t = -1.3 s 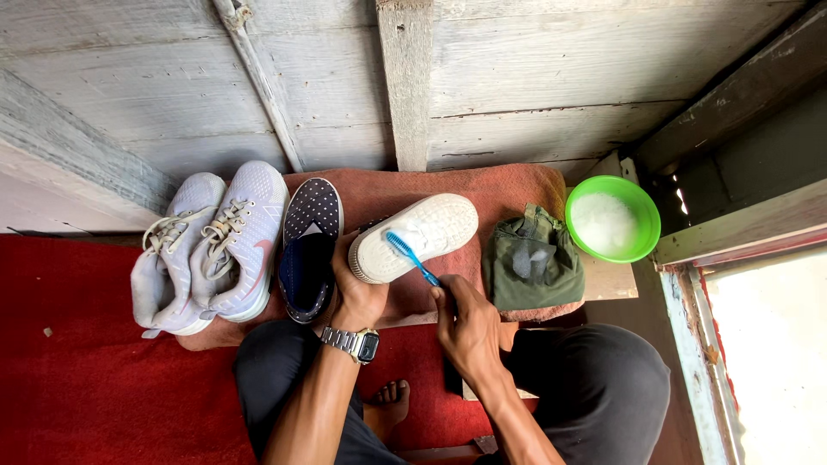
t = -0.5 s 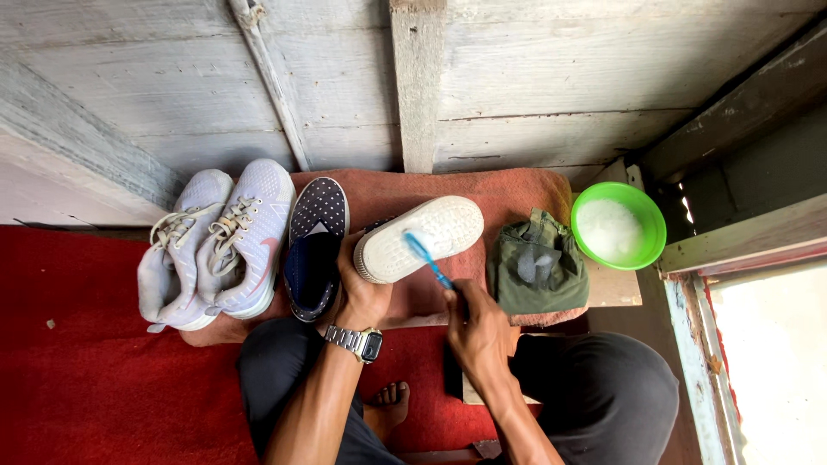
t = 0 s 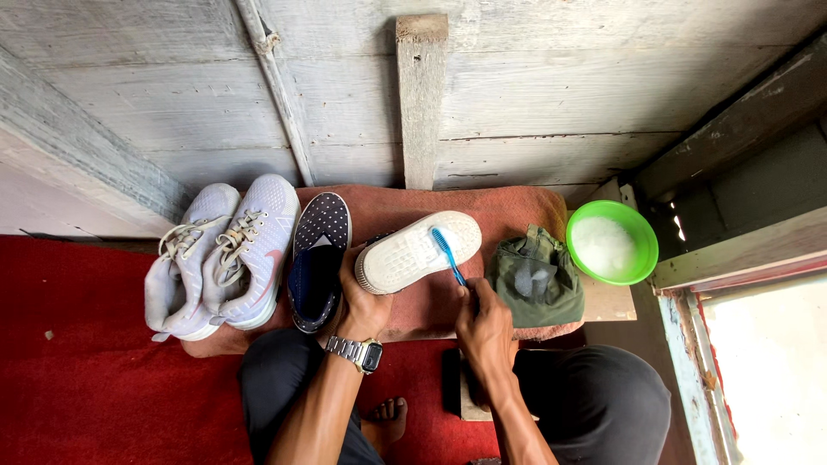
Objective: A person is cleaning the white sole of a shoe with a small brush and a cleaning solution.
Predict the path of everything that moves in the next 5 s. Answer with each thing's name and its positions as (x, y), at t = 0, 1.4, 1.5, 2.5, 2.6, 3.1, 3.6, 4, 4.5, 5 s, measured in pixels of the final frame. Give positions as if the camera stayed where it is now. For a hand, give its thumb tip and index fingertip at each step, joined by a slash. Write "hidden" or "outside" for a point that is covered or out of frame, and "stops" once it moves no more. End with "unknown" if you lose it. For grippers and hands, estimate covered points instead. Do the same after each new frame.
blue toothbrush: (451, 260) (438, 274) (466, 258) (448, 270) (471, 259) (482, 259) (447, 262) (445, 261) (461, 253) (472, 251)
right hand: (464, 292)/(463, 292) (452, 305)/(453, 302) (474, 290)/(472, 290) (459, 301)/(462, 302) (475, 293)/(475, 295) (490, 295)/(491, 291) (457, 290)/(459, 290) (456, 288)/(458, 287) (470, 283)/(470, 283) (480, 281)/(480, 281)

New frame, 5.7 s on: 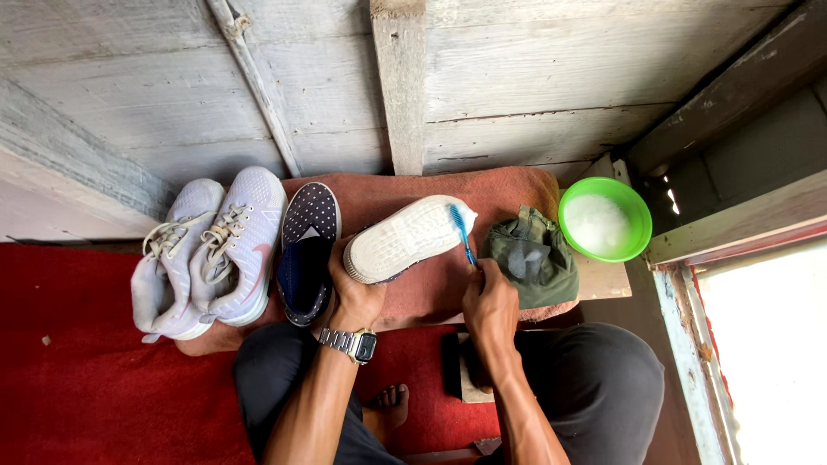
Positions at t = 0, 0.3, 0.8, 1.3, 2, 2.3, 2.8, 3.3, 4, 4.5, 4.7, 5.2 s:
blue toothbrush: (465, 239) (444, 252) (461, 243) (472, 241) (442, 255) (481, 236) (451, 247) (457, 244) (471, 249) (468, 251) (451, 256) (411, 268)
left hand: (355, 237)/(360, 239) (358, 239)/(362, 239) (354, 241)/(358, 241) (345, 234)/(361, 227) (354, 240)/(361, 239) (355, 239)/(360, 238) (357, 240)/(362, 239) (353, 238)/(360, 236) (351, 239)/(362, 233) (345, 235)/(363, 222) (343, 233)/(363, 220) (348, 236)/(372, 221)
right hand: (475, 267)/(473, 269) (458, 281)/(456, 279) (471, 276)/(471, 273) (479, 275)/(480, 275) (453, 291)/(452, 286) (484, 268)/(485, 267) (459, 281)/(457, 278) (463, 272)/(460, 271) (480, 281)/(475, 288) (467, 278)/(460, 288) (446, 287)/(439, 294) (414, 304)/(408, 310)

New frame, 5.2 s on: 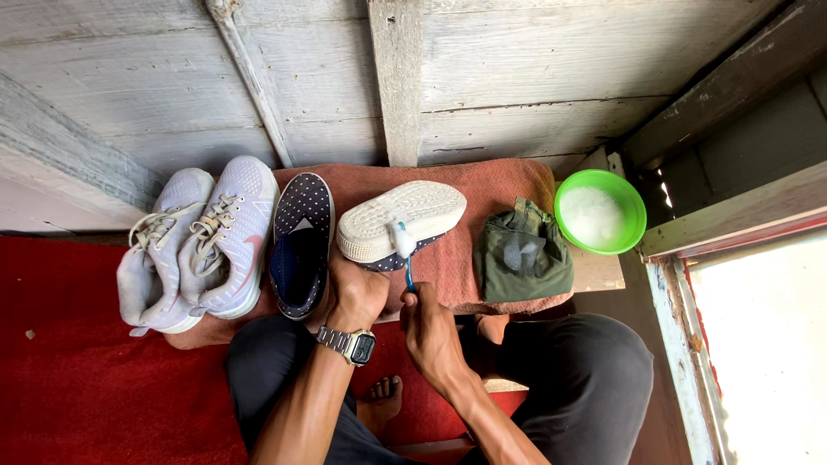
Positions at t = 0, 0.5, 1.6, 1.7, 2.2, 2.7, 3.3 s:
blue toothbrush: (407, 261) (422, 240) (440, 241) (422, 251) (415, 265) (418, 258) (538, 259)
right hand: (410, 297)/(403, 303) (431, 276)/(419, 278) (454, 269)/(445, 278) (438, 281)/(433, 284) (429, 300)/(429, 307) (431, 293)/(424, 296) (549, 282)/(544, 292)

